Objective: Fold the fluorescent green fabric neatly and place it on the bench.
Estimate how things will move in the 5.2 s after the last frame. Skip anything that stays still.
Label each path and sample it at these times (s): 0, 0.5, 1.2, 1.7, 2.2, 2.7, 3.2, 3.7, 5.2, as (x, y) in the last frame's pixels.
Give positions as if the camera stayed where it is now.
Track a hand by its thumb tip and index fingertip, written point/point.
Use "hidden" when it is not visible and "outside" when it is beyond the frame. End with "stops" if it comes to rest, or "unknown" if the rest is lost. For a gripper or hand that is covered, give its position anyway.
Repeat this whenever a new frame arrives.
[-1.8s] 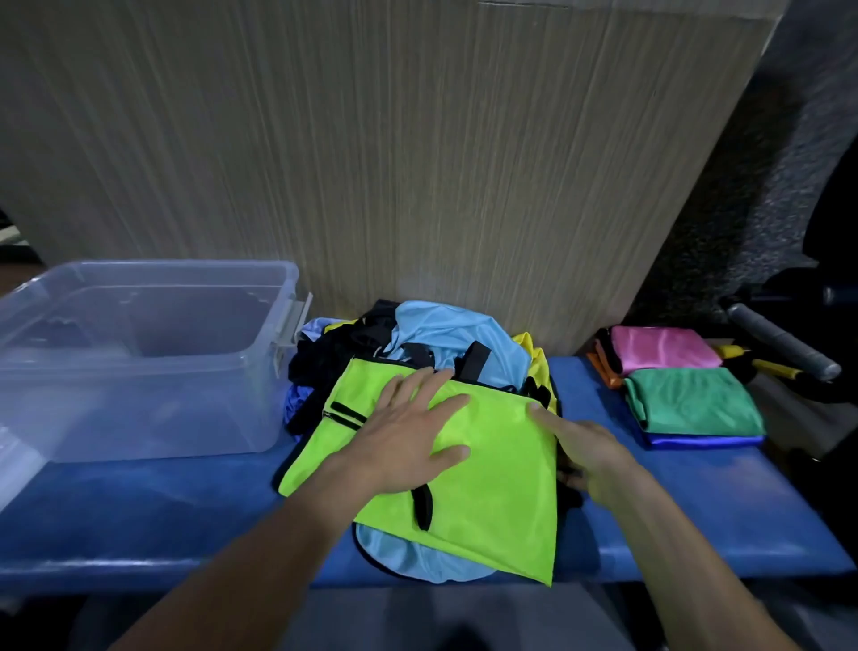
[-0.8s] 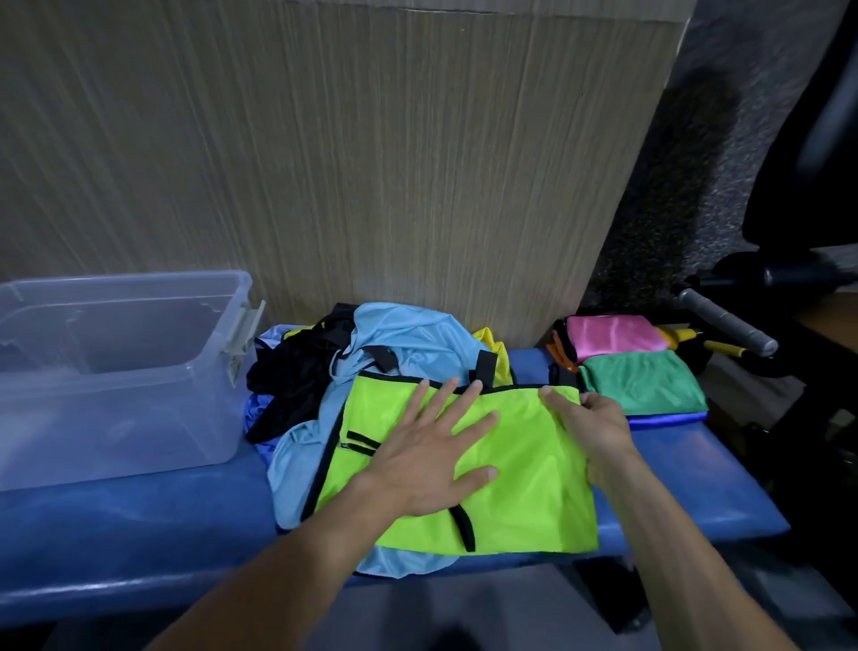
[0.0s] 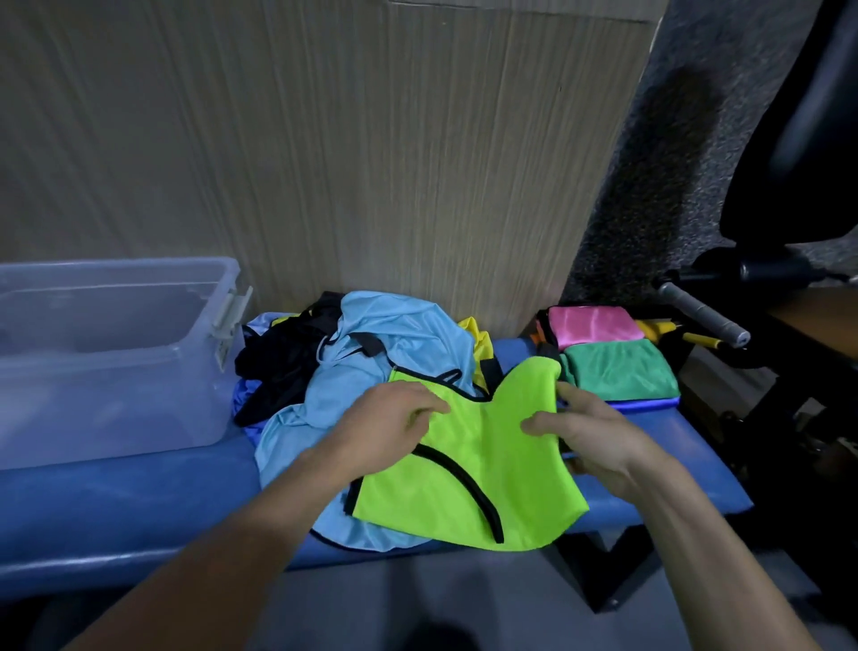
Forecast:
fluorescent green vest with black trim: (472, 463) (423, 457) (425, 448) (487, 406) (460, 421) (466, 404) (467, 411) stops
left hand: (428, 408)/(449, 403) (398, 401)/(408, 402) (400, 531)/(403, 478) (426, 358)/(429, 362) (432, 358)/(433, 369) (499, 455)/(511, 450) (484, 485)/(514, 458) (482, 490)/(491, 485) (416, 491)/(419, 477)
right hand: (524, 431)/(516, 400) (378, 434)/(396, 374) (466, 534)/(432, 491) (546, 363)/(539, 374) (499, 446)/(530, 396) (502, 562)/(503, 485) (565, 570)/(521, 507) (534, 513)/(515, 495) (432, 507)/(488, 465)

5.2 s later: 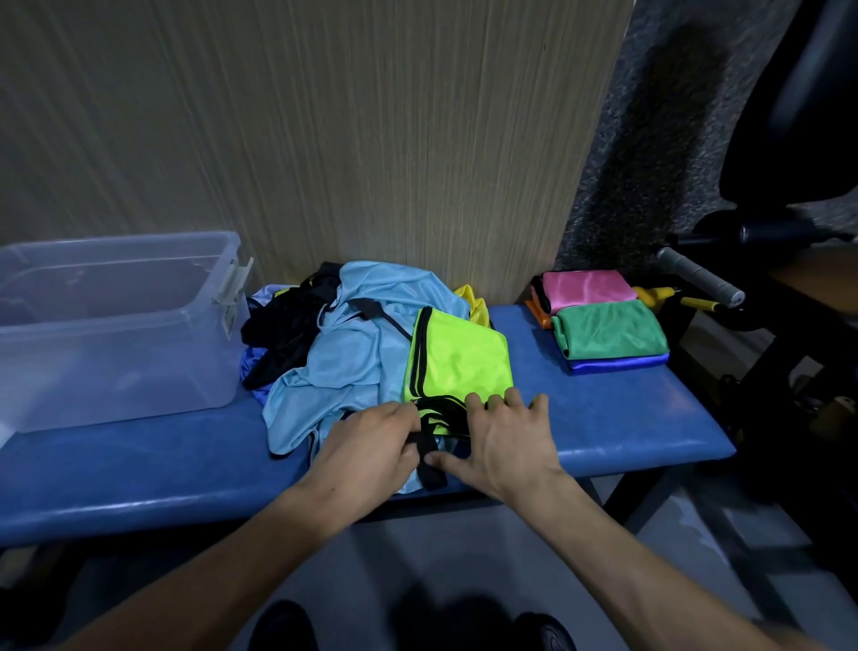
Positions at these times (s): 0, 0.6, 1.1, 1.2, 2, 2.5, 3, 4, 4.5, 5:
fluorescent green vest with black trim: (459, 369) (458, 373) (459, 375) (456, 374) (447, 371) (493, 421) (487, 409) (552, 400) (641, 385) (669, 376)
left hand: (412, 437)/(415, 425) (451, 494)/(433, 460) (429, 399)/(425, 400) (420, 386)/(414, 392) (418, 440)/(431, 398) (448, 414)/(417, 438) (447, 378)/(426, 417) (490, 402)/(527, 370) (612, 421)/(614, 376) (562, 381)/(560, 373)
right hand: (427, 452)/(481, 416) (466, 446)/(478, 424) (461, 445)/(438, 393) (460, 452)/(436, 400) (503, 433)/(486, 411) (533, 432)/(533, 431) (529, 388)/(534, 401) (563, 368)/(580, 386) (665, 359)/(682, 357) (589, 368)/(591, 359)

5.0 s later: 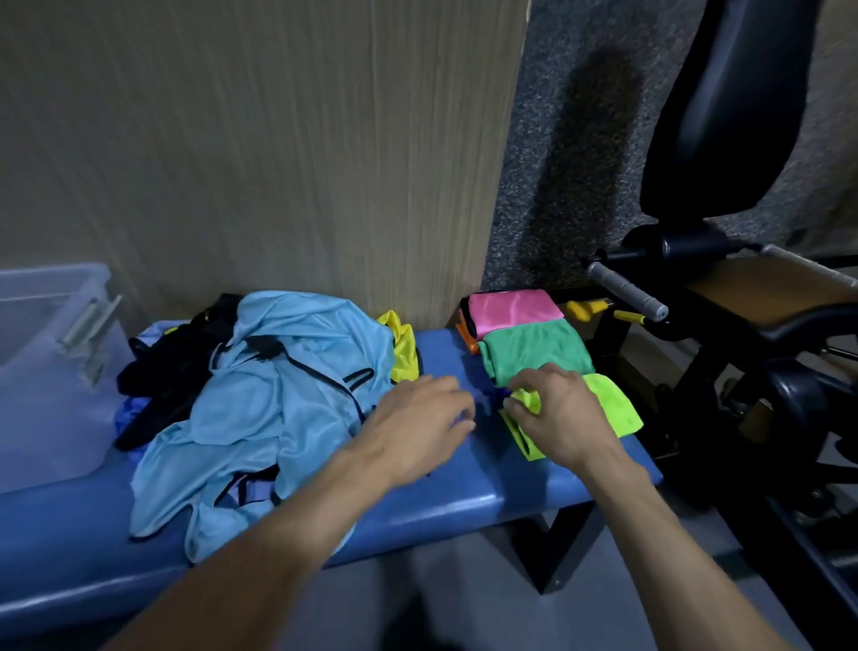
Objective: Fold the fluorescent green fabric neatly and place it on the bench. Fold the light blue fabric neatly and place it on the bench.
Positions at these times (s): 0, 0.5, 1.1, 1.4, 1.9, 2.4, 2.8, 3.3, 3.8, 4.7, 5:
fluorescent green vest with black trim: (579, 413) (534, 434) stops
light blue vest with black trim: (275, 403) (278, 391) (277, 406) (296, 386) (321, 383) (302, 410) (260, 366) (301, 411) (264, 388) (279, 416) (287, 420)
left hand: (474, 421)/(474, 411) (304, 448)/(299, 447) (263, 357)/(281, 393) (286, 434)/(279, 345) (217, 366)/(243, 357) (192, 323)/(205, 343) (52, 215)/(146, 229) (206, 342)/(161, 288) (258, 446)/(243, 450) (80, 294)/(80, 237) (114, 296)/(106, 266)
right hand: (506, 401)/(510, 391) (330, 482)/(333, 401) (292, 399)/(284, 385) (327, 353)/(298, 346) (437, 308)/(424, 301) (345, 425)/(372, 349) (308, 371)/(316, 376) (358, 382)/(368, 364) (293, 470)/(312, 458) (412, 325)/(403, 337) (401, 412)/(416, 347)

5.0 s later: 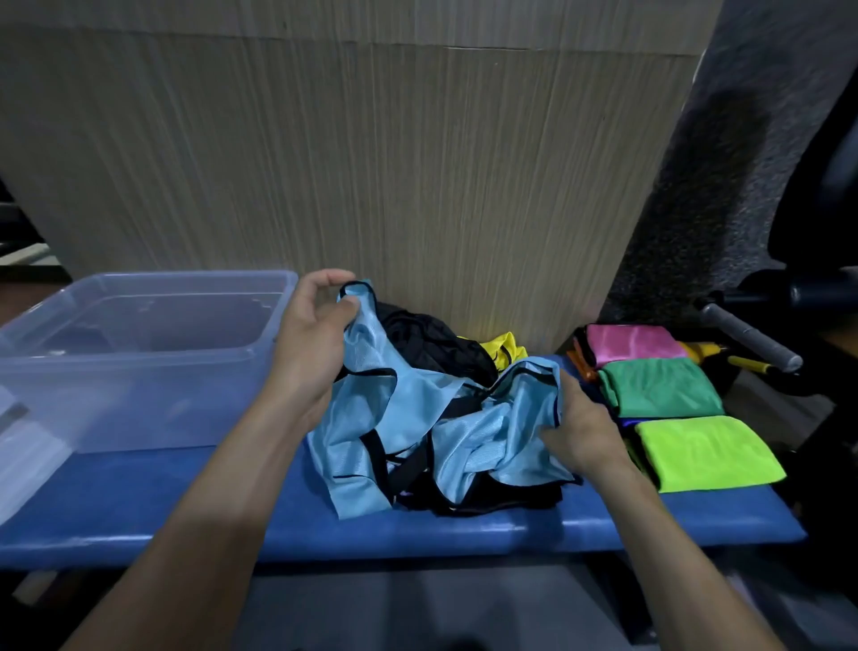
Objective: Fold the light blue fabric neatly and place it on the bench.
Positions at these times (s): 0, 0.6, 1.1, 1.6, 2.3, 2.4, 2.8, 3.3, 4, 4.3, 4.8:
light blue vest with black trim: (432, 419) (476, 401) (475, 418) (439, 408) (437, 441) (432, 444) (465, 403) (502, 441) (497, 428) (472, 428) (468, 453)
left hand: (355, 299)/(358, 277) (354, 123)/(370, 108) outside/(357, 5) outside/(368, 20) (384, 106)/(375, 60) (405, 105)/(386, 66) (368, 66)/(392, 72) (507, 322)/(446, 345) (422, 313)/(379, 341) (363, 303)/(342, 300) (356, 283)/(315, 300)
right hand: (539, 426)/(554, 368) (652, 217)/(632, 153) (536, 172)/(554, 137) (449, 205)/(440, 144) (502, 167)/(491, 189) (424, 149)/(468, 207) (497, 172)/(505, 208) (505, 126)/(513, 123) (596, 146)/(594, 161) (602, 145)/(602, 176) (594, 274)/(589, 287)

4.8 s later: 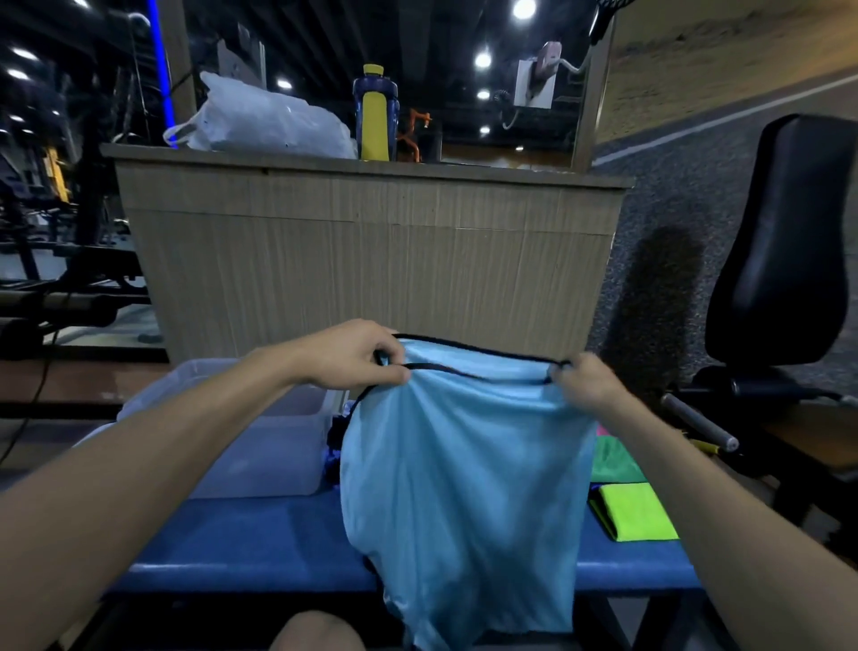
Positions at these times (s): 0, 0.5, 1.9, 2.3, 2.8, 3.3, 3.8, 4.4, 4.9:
light blue vest with black trim: (469, 483) (452, 505) (462, 490) (439, 503) (440, 483) (421, 463) (396, 447) (449, 471) (391, 454)
left hand: (409, 375)/(387, 383) (435, 382)/(412, 385) (419, 403)/(402, 408) (425, 356)/(384, 369) (405, 339)/(398, 347) (410, 272)/(395, 300) (352, 211)/(351, 227) (324, 310)/(306, 318) (307, 269)/(302, 283)
right hand: (547, 371)/(546, 379) (434, 388)/(452, 374) (458, 353)/(477, 366) (459, 396)/(427, 382) (491, 365)/(472, 364) (475, 364)/(505, 380) (473, 439)/(522, 447) (565, 333)/(584, 359) (545, 406)/(575, 406)

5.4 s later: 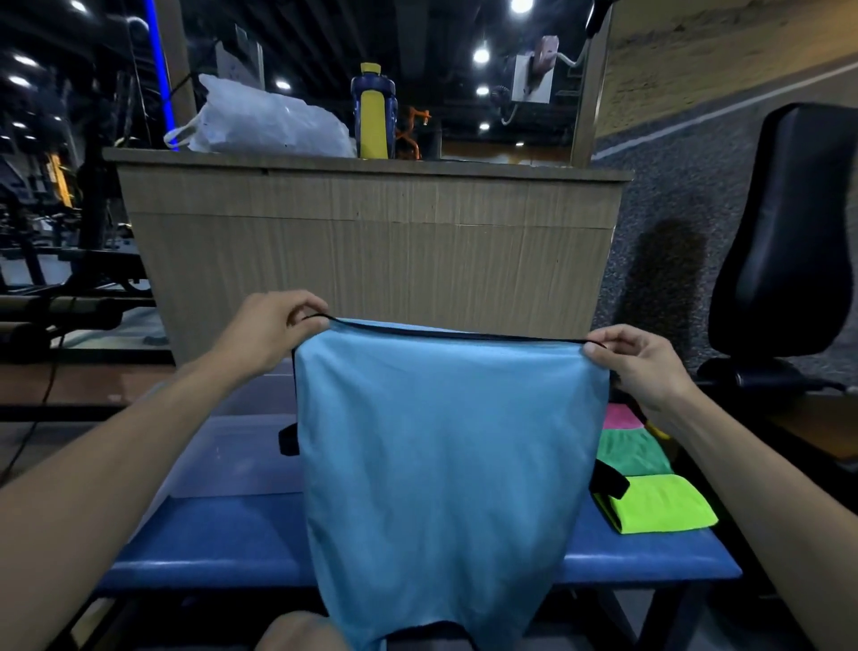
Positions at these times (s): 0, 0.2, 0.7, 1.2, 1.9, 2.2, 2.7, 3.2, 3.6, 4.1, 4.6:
light blue vest with black trim: (449, 470) (464, 480) (480, 503) (453, 497) (474, 509) (458, 509) (468, 469) (455, 542) (475, 532) (468, 521) (472, 516)
left hand: (327, 321)/(328, 314) (331, 351)/(328, 340) (351, 381)/(352, 376) (344, 360)/(360, 347) (352, 376)/(353, 386) (340, 371)/(340, 370) (322, 336)/(321, 354) (466, 385)/(465, 396) (458, 375)/(465, 389) (415, 371)/(436, 372) (423, 465)/(423, 440)
right hand: (583, 348)/(589, 342) (585, 344)/(593, 337) (585, 347)/(590, 339) (591, 383)/(583, 375) (596, 381)/(586, 375) (584, 394)/(585, 382) (649, 378)/(636, 360) (474, 394)/(479, 382) (454, 376)/(464, 367) (494, 376)/(481, 363) (477, 353)/(465, 339)

